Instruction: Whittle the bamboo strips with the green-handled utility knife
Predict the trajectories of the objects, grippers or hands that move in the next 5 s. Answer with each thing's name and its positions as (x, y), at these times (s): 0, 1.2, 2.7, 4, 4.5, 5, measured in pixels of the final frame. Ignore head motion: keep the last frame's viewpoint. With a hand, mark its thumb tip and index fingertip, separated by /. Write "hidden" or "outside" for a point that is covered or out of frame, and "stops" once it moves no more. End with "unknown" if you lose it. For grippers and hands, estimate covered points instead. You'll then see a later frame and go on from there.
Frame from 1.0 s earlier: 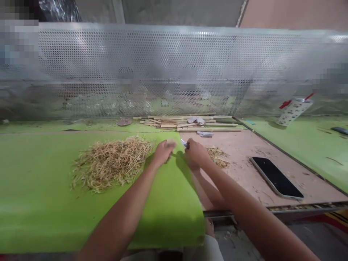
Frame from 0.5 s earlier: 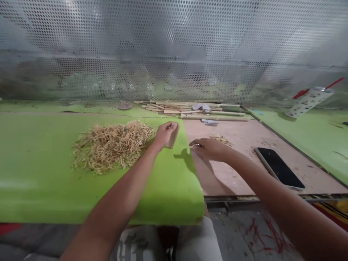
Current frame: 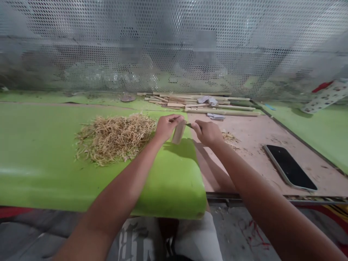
green-handled utility knife: (194, 127) (188, 143) (187, 144) (191, 123) (209, 114) (204, 114)
wide flat bamboo strip: (179, 131) (179, 132) (178, 132) (181, 126) (201, 116) (198, 117)
left hand: (183, 118)/(184, 118) (184, 119)/(185, 118) (184, 120)/(185, 122) (176, 110)/(174, 108) (185, 116)/(184, 117) (178, 104)/(179, 103)
right hand: (190, 123)/(194, 132) (183, 143)/(187, 143) (184, 143)/(188, 145) (184, 121)/(190, 127) (205, 114)/(204, 116) (201, 113)/(201, 112)

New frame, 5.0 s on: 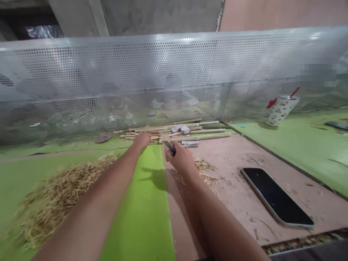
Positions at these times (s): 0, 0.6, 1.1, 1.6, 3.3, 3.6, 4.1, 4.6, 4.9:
green-handled utility knife: (173, 150) (171, 146) (166, 158) (168, 161) (162, 157) (162, 162) stops
wide flat bamboo strip: (167, 154) (166, 150) (158, 162) (159, 164) (147, 164) (150, 172) (150, 174) stops
pointed pale bamboo strip: (154, 138) (149, 131) (153, 158) (155, 164) (139, 149) stops
left hand: (152, 141)/(154, 139) (154, 135)/(150, 134) (154, 160)/(150, 160) (158, 168)/(158, 161) (146, 160)/(148, 150) (151, 161)/(154, 163) (152, 163)/(155, 164) (152, 162)/(157, 160) (152, 162)/(157, 162)
right hand: (169, 150)/(170, 148) (167, 147)/(171, 148) (159, 159)/(161, 165) (157, 157)/(163, 162) (157, 153)/(163, 163) (156, 153)/(166, 169) (156, 155)/(163, 167) stops

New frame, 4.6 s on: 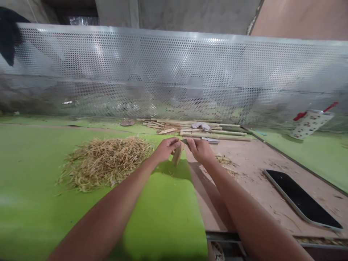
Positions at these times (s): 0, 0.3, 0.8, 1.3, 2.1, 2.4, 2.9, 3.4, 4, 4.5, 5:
green-handled utility knife: (189, 143) (189, 143) (188, 144) (186, 148) (186, 164) (191, 146) (192, 142) (191, 143) (190, 152) (190, 153) (189, 157)
left hand: (182, 143)/(184, 143) (182, 143)/(185, 144) (182, 143)/(184, 146) (180, 142)/(181, 147) (175, 138)/(178, 138) (176, 140)/(179, 139) (179, 140)/(181, 141) (179, 141)/(180, 141) stops
right hand: (187, 137)/(192, 151) (187, 138)/(189, 151) (187, 138)/(188, 151) (181, 144)/(185, 153) (177, 163)/(186, 167) (185, 146)/(185, 148) (187, 141)/(187, 144) (186, 143)/(187, 147) (187, 152)/(190, 155) (187, 153)/(189, 156) (186, 158)/(189, 159)

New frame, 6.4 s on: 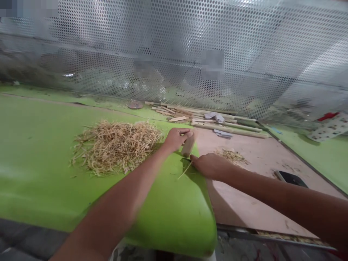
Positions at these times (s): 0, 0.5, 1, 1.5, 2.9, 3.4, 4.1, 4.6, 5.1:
green-handled utility knife: (191, 159) (204, 147) (200, 149) (204, 157) (206, 159) (204, 159) (202, 161) (202, 160) (199, 163)
wide flat bamboo strip: (189, 144) (191, 145) (192, 144) (195, 147) (195, 146) (197, 147) stops
left hand: (193, 134)/(193, 130) (196, 136)/(197, 133) (197, 137)/(198, 134) (199, 139)/(202, 136) (199, 139)/(201, 136) (201, 141)/(204, 137) stops
right hand: (196, 164)/(193, 161) (204, 149)/(207, 153) (199, 153)/(202, 159) (201, 160)/(204, 163) (195, 158)/(200, 165) (201, 160)/(208, 169) (198, 163)/(204, 171) (199, 161)/(205, 170) (196, 162)/(200, 170)

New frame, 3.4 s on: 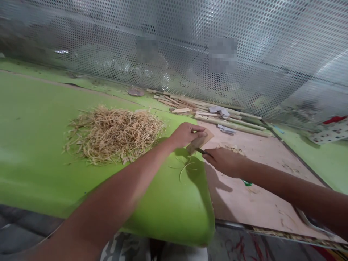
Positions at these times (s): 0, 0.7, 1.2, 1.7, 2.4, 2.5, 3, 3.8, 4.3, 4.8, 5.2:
green-handled utility knife: (206, 154) (203, 156) (203, 155) (200, 157) (194, 154) (194, 152) (200, 156) (223, 135) (211, 141) (198, 130) (218, 131)
wide flat bamboo strip: (200, 141) (201, 142) (201, 141) (200, 142) (192, 139) (191, 135) (200, 140) (193, 129) (205, 150) hidden hidden
left hand: (204, 134)/(207, 131) (206, 136)/(209, 132) (206, 135)/(209, 133) (206, 135)/(209, 131) (198, 126)/(196, 123) (195, 125)/(194, 122) (205, 132)/(206, 129) (194, 118)/(193, 118) (196, 101)/(192, 107) (225, 171)/(220, 174) (165, 164)/(165, 160)
right hand: (202, 155)/(208, 164) (198, 157)/(203, 166) (200, 155)/(205, 165) (196, 156)/(200, 164) (197, 158)/(197, 160) (195, 156)/(197, 158) (199, 157)/(201, 161) (208, 135)/(214, 143) (207, 145)/(209, 148) (194, 136)/(192, 137) (215, 138)/(215, 140)

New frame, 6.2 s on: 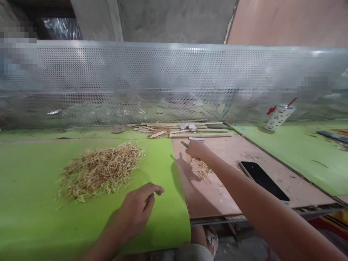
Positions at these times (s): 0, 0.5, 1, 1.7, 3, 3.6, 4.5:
green-handled utility knife: (188, 146) (190, 186) (193, 162) (179, 143) (170, 150) stops
wide flat bamboo strip: hidden hidden (186, 170) (166, 144) (165, 146) (162, 147) (163, 149)
left hand: (154, 195)/(164, 194) (148, 214)/(155, 227) (161, 188)/(165, 188) (168, 148)/(167, 145) (171, 153)/(167, 150) (170, 149)/(166, 151) (171, 151)/(167, 151)
right hand: (188, 151)/(190, 153) (191, 188)/(193, 190) (188, 163)/(191, 171) (175, 142)/(172, 140) (171, 154)/(168, 140) (171, 149)/(168, 145) (171, 153)/(167, 147)

